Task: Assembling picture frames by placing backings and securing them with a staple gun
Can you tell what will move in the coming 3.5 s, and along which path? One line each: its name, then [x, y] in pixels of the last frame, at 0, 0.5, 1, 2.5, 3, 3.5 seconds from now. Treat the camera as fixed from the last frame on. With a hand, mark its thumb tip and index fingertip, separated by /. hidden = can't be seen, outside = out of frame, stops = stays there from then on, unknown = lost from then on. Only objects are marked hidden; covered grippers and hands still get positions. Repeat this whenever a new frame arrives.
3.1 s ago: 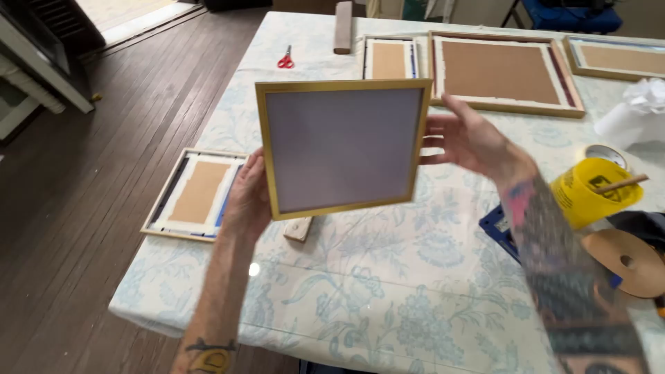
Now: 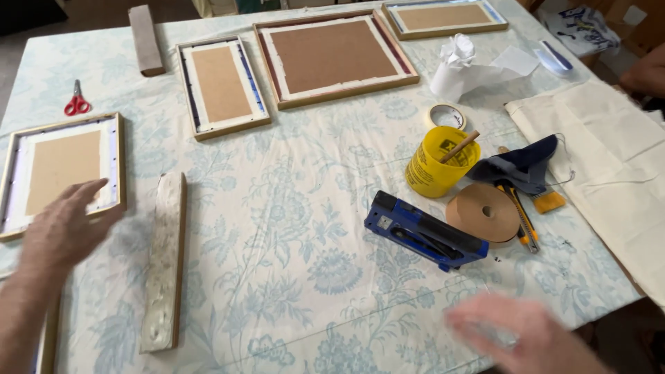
long whitish wooden block: [164, 260] [148, 260] [138, 247] [143, 239] stops
blue staple gun: [424, 233] [424, 233] [432, 229] [467, 238] [454, 240] [505, 238]
large picture frame with maroon mat: [332, 54] [332, 54] [332, 54] [332, 54] [333, 51] [339, 72]
left hand: [126, 212]/[105, 182] [166, 251]/[149, 224] [185, 254]/[156, 212] [270, 124]/[253, 115] [293, 111]/[296, 103] [311, 135]/[319, 131]
right hand: [509, 317]/[519, 305] [429, 243]/[432, 200] [429, 232]/[435, 213] [501, 242]/[492, 215] [461, 249]/[466, 218] [519, 238]/[529, 222]

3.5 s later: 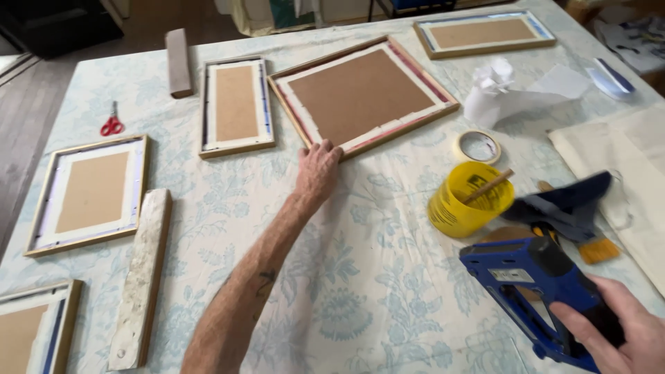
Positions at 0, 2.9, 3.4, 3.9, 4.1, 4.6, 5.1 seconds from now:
long whitish wooden block: [141, 277] [141, 277] [141, 277] [141, 277] [141, 277] [172, 263] [197, 259]
blue staple gun: [540, 296] hidden [655, 327] [559, 283] [475, 262] [297, 221] [272, 195]
large picture frame with maroon mat: [362, 96] [372, 144] [348, 194] [340, 233] [344, 241] [349, 247] [349, 247]
left hand: [330, 159]/[338, 155] [380, 202]/[384, 198] [346, 267]/[360, 258] [347, 330]/[352, 328] [336, 327]/[334, 331] [200, 250]/[173, 252] [228, 255]/[201, 239]

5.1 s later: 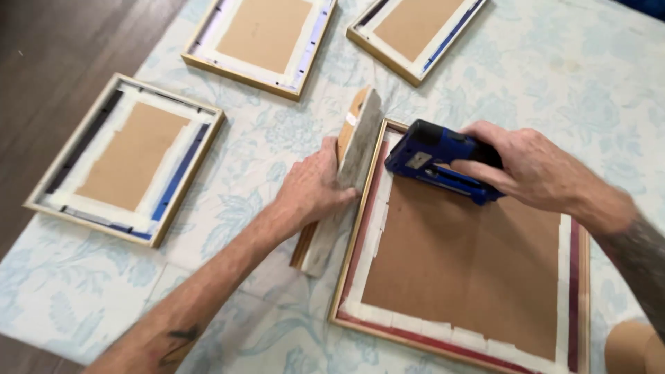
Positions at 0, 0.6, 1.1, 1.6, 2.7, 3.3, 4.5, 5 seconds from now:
long whitish wooden block: [337, 182] [361, 174] [365, 178] [367, 169] [365, 173] [365, 170] [364, 169] [358, 183]
blue staple gun: [442, 161] [431, 148] [428, 151] [427, 155] [426, 154] [424, 158] [424, 160] [421, 212]
left hand: [352, 191]/[333, 158] [365, 196]/[349, 171] [381, 167]/[354, 142] [383, 170]/[358, 142] [380, 173]/[356, 145] [381, 171]/[356, 146] [373, 171]/[351, 152] [364, 227]/[340, 186]
right hand: [459, 170]/[457, 150] [444, 166]/[444, 148] [436, 167]/[433, 147] [430, 167]/[439, 161] [428, 171]/[438, 160] [424, 171]/[442, 166] [421, 170]/[443, 169] [425, 228]/[442, 223]

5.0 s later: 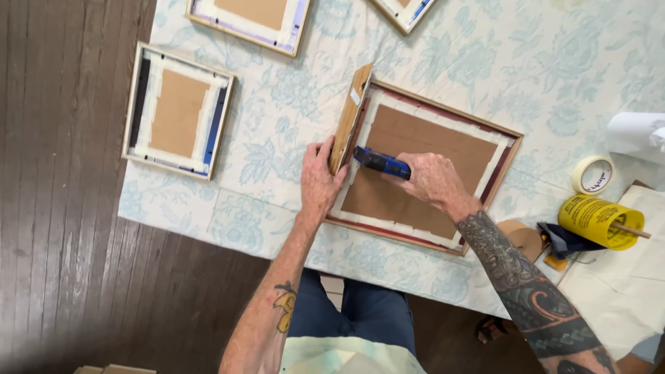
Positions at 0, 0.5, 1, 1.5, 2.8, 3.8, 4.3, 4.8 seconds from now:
long whitish wooden block: [346, 133] [346, 132] [347, 130] [348, 132] [339, 156] stops
blue staple gun: [386, 164] [378, 167] [379, 166] [378, 168] [362, 212] stops
left hand: [347, 167]/[332, 136] [347, 166]/[332, 138] [347, 165]/[333, 139] [346, 167]/[331, 145] [332, 213]/[321, 175] [331, 212]/[321, 171] [333, 211]/[319, 181] [333, 211]/[319, 185]
right hand: [385, 178]/[399, 170] [377, 182]/[392, 175] [380, 180]/[393, 174] [378, 182]/[396, 177] [361, 232]/[374, 221] stops

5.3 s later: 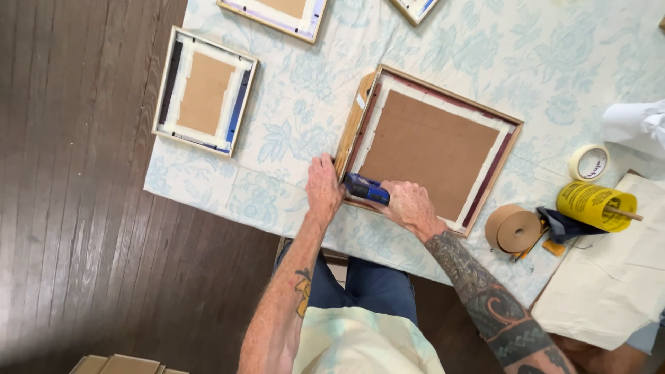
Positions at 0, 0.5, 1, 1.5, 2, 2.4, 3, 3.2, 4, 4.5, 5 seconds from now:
long whitish wooden block: [352, 131] [350, 132] [350, 123] [350, 126] [352, 131] [336, 145] [389, 243] [388, 240] [428, 240] [392, 109] [430, 83]
blue staple gun: [370, 190] [469, 255] [511, 252] [577, 172] [572, 152] [588, 147] [593, 142] stops
large picture frame with maroon mat: [429, 151] [429, 151] [429, 151] [429, 151] [429, 151] [429, 151] [429, 151] [429, 151] [444, 144] [455, 107] [418, 120]
narrow picture frame with blue-edged backing: [416, 8] [416, 8] [416, 8] [416, 8] [416, 8] [416, 8] outside outside outside stops
left hand: [344, 186]/[332, 163] [341, 180]/[330, 163] [356, 133]/[344, 115] [369, 97]/[351, 86] [374, 99]/[353, 93] [344, 105]/[340, 121] [397, 218]/[386, 214] [395, 216]/[387, 216] [421, 205]/[417, 209] [427, 84]/[400, 93] [470, 76]/[449, 67]
right hand: [372, 202]/[386, 198] [465, 265]/[469, 274] [507, 259]/[509, 261] [576, 162]/[565, 171] [569, 144]/[561, 153] [584, 126]/[604, 120] [418, 25]/[428, 8] [413, 4]/[423, 6] [483, 96]/[483, 83] [488, 136]/[511, 132] [402, 180]/[395, 179]

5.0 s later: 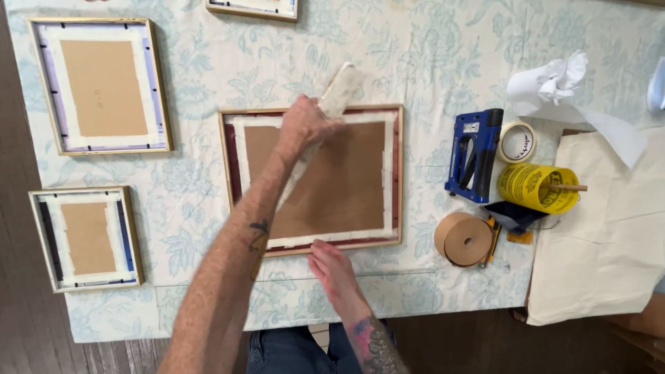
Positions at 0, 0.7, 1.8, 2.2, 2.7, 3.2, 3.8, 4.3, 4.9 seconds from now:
long whitish wooden block: [310, 140] [196, 182] [229, 172] [233, 170] [226, 183] [240, 177] [232, 186] [240, 185] [247, 182]
blue staple gun: [474, 155] [472, 153] [264, 138] [258, 141] [273, 141] [256, 146] [258, 144] [265, 143] [260, 144]
left hand: [342, 121]/[324, 116] [202, 154]/[186, 151] [247, 150]/[216, 154] [249, 152]/[219, 154] [248, 153]/[216, 154] [252, 158]/[224, 156] [247, 155]/[220, 156] [253, 156]/[223, 150] [254, 153]/[231, 149]
right hand: [318, 247]/[318, 242] [473, 148]/[501, 139] [273, 154]/[270, 135] [266, 158]/[260, 137] [267, 149]/[260, 138] [267, 161]/[268, 143] [262, 159]/[273, 143] [266, 157]/[287, 148] [261, 155]/[286, 147]

